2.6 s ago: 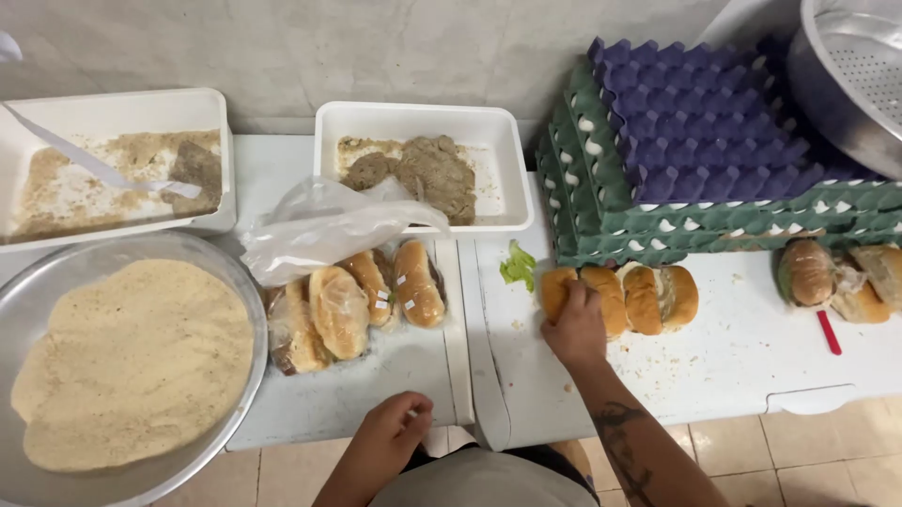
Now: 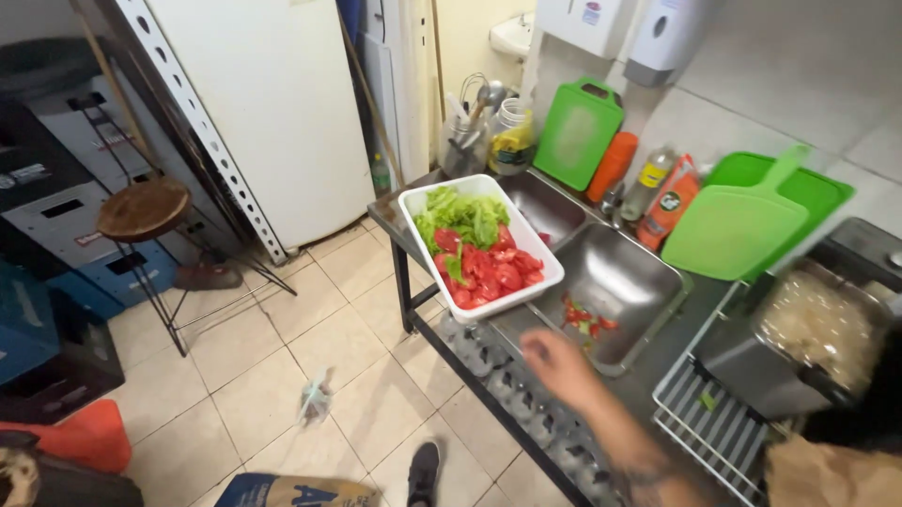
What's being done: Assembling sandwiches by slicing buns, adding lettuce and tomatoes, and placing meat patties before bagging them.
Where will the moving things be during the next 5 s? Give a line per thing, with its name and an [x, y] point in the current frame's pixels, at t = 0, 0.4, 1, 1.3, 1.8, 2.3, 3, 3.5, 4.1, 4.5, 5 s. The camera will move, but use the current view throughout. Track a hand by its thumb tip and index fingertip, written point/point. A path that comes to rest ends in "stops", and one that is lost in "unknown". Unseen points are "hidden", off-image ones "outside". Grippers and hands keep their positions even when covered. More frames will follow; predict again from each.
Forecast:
tomato slices: hidden hidden [483, 270] [496, 279] [517, 290] [521, 313] [504, 356] outside outside hidden hidden
lettuce leaf: [483, 225] [483, 225] [483, 225] [483, 225] [482, 230] [502, 270] [503, 312] outside outside hidden hidden
right hand: [527, 355]/[520, 346] [489, 301]/[489, 290] [477, 277]/[482, 265] [490, 283]/[490, 274] [516, 281]/[519, 277] [501, 281]/[504, 282] [504, 316]/[506, 316] outside outside unknown

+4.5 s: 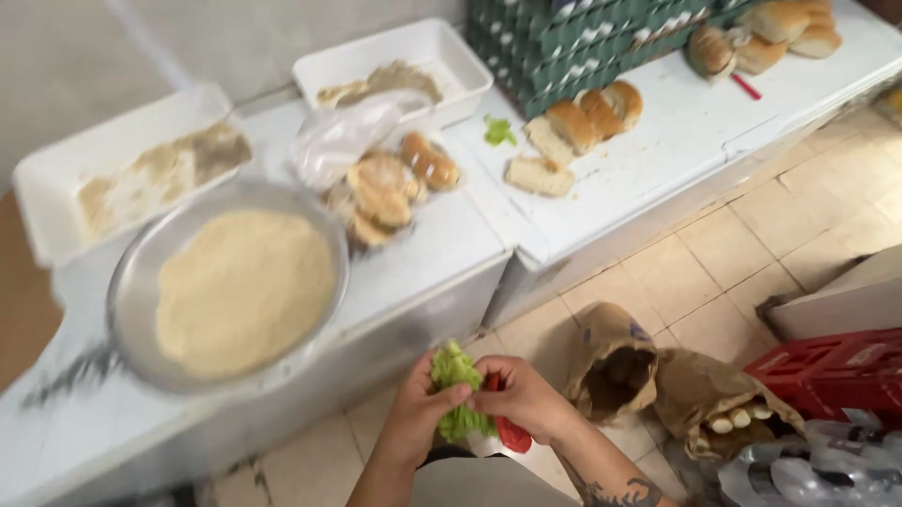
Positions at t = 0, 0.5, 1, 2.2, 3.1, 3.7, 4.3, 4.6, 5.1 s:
bottom half of bread roll: [550, 141] [550, 141] [550, 141] [550, 141] [539, 143] [548, 99] stops
tomato slices: [512, 430] [547, 221] [544, 154] [529, 172] [540, 169] [541, 153] [541, 152] [543, 156] [546, 121]
lettuce leaf: [458, 390] [475, 243] [513, 212] [525, 196] [517, 213] [506, 208] [513, 209] [510, 209] [549, 170]
left hand: [468, 385]/[456, 360] [482, 233]/[479, 232] [510, 200]/[506, 201] [527, 179]/[520, 184] [515, 193]/[494, 199] [505, 198]/[496, 200] [511, 200]/[504, 203] [508, 201]/[502, 205] [550, 158]/[541, 163]
right hand: [464, 402]/[473, 395] [549, 222]/[545, 220] [543, 164]/[527, 160] [528, 194]/[522, 177] [535, 174]/[542, 166] [544, 165]/[548, 155] [537, 157]/[533, 144] [537, 145]/[527, 144] [550, 166]/[541, 166]

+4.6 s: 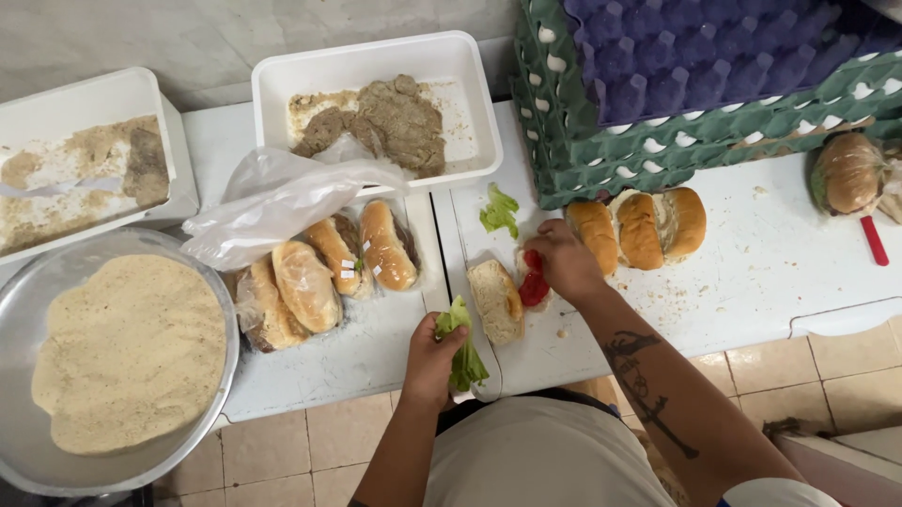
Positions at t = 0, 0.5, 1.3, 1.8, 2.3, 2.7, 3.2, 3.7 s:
tomato slices: [533, 280] [545, 251] [545, 251] [545, 251] hidden hidden hidden hidden
lettuce leaf: [461, 345] [524, 317] [528, 268] [531, 268] [525, 276] stops
ready-made sandwich bun: [388, 245] [388, 245] [388, 245] [388, 245] [388, 245] [397, 249] [405, 323] [390, 315]
clear plastic sandwich wrap: [383, 252] [383, 252] [383, 252] [383, 252] [383, 252] [395, 253] [402, 327] [388, 338]
left hand: [465, 328]/[460, 326] [532, 300]/[523, 296] [518, 264]/[504, 249] [518, 296]/[512, 271] [392, 408]/[390, 396] [375, 359]/[379, 351] [389, 344]/[382, 338] [368, 352]/[379, 327]
right hand: [539, 252]/[528, 245] [531, 307]/[524, 295] [539, 272]/[552, 260] [540, 279]/[540, 261] [419, 288]/[410, 255] [401, 291]/[401, 241] [411, 373]/[418, 323] [395, 368]/[384, 331]

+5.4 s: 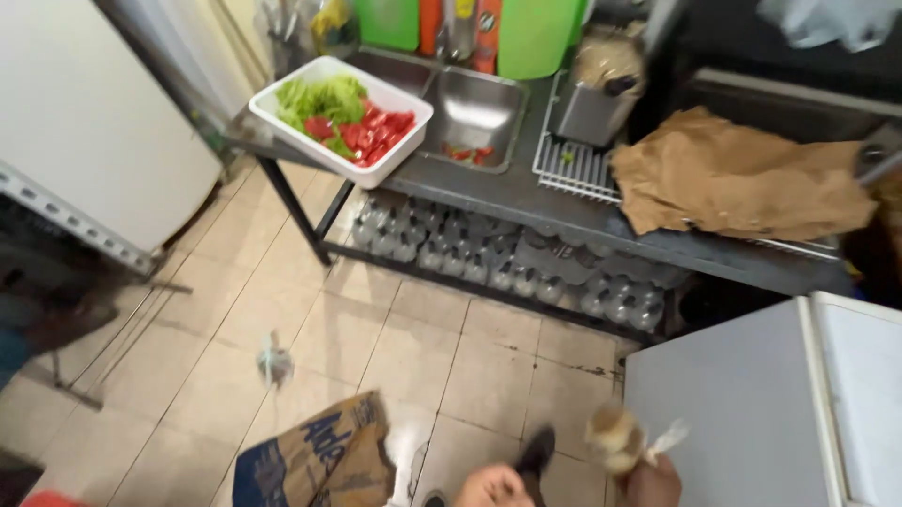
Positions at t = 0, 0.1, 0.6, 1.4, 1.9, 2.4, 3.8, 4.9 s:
ready-made sandwich bun: [613, 437] [598, 408] [485, 264] [428, 135] [434, 108] [410, 111] [431, 121] [439, 106]
clear plastic sandwich wrap: [630, 441] [615, 408] [513, 239] [430, 79] [436, 44] [448, 99] outside outside
breaded meat patty: hidden hidden hidden hidden hidden hidden [422, 117] [433, 99]
left hand: [528, 478]/[519, 484] [515, 440]/[510, 448] [519, 261]/[463, 246] [437, 112]/[413, 97] [434, 102]/[431, 91] [428, 106]/[394, 81] [414, 105]/[434, 108] [425, 89]/[443, 93]
right hand: [625, 437]/[631, 431] [630, 415]/[614, 408] [526, 264]/[526, 255] [440, 139]/[452, 138] [445, 93]/[448, 89] [439, 149]/[440, 151] [429, 119]/[441, 92] [449, 96]/[454, 78]

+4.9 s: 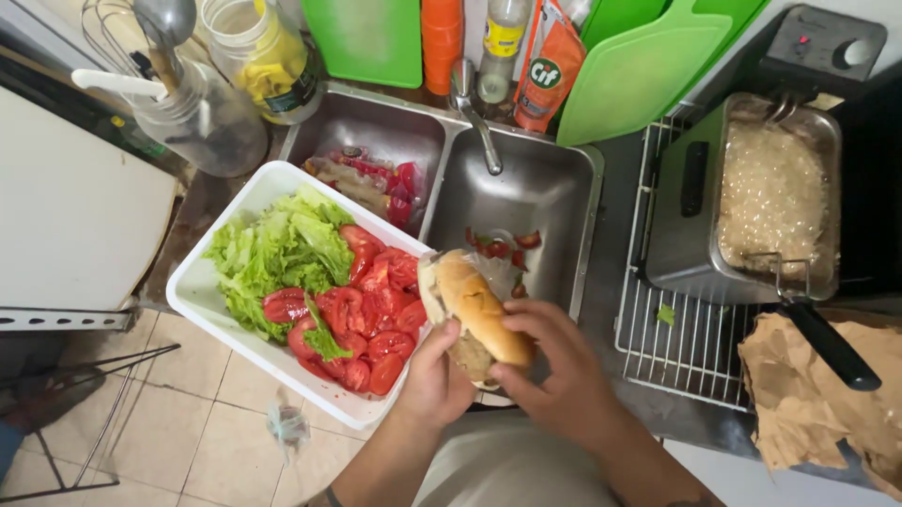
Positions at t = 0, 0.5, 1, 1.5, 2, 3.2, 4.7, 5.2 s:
ready-made sandwich bun: [475, 311] [467, 309] [454, 303] [396, 255] [363, 222] [358, 161] hidden hidden
breaded meat patty: [471, 355] [466, 342] [461, 327] [402, 235] [384, 192] [479, 191] hidden hidden
left hand: [454, 322]/[481, 296] [436, 319]/[477, 288] [416, 308]/[468, 279] [365, 246]/[416, 225] [387, 216]/[394, 198] [347, 177]/[372, 185] unknown
right hand: [502, 365]/[510, 326] [484, 390]/[486, 329] [474, 372]/[476, 308] [420, 269]/[416, 228] [388, 214]/[392, 178] [542, 190]/[512, 173] unknown

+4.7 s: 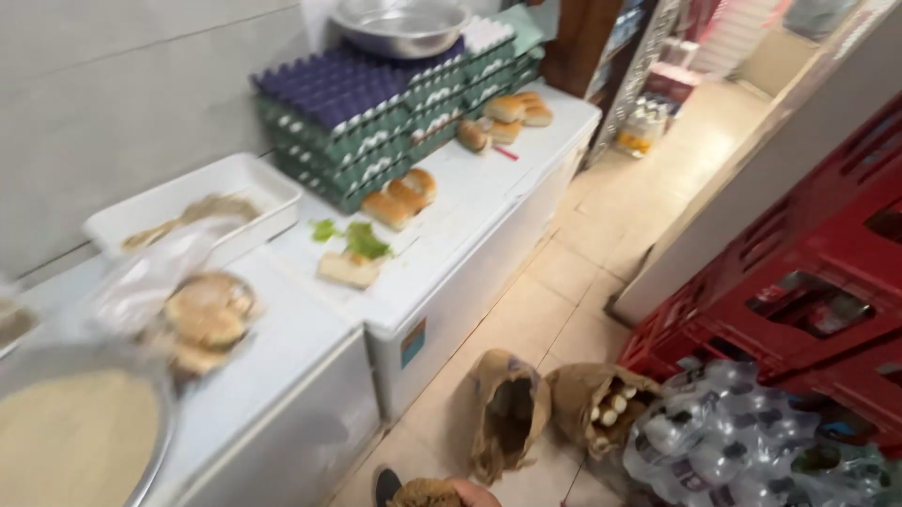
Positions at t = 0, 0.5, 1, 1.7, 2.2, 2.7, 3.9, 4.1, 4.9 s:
top half of bread roll: [348, 269] [348, 269] [348, 269] [348, 269] [346, 267] [345, 267] [367, 246] stops
breaded meat patty: hidden hidden [387, 249] [370, 241] [370, 242] [372, 248] hidden hidden hidden

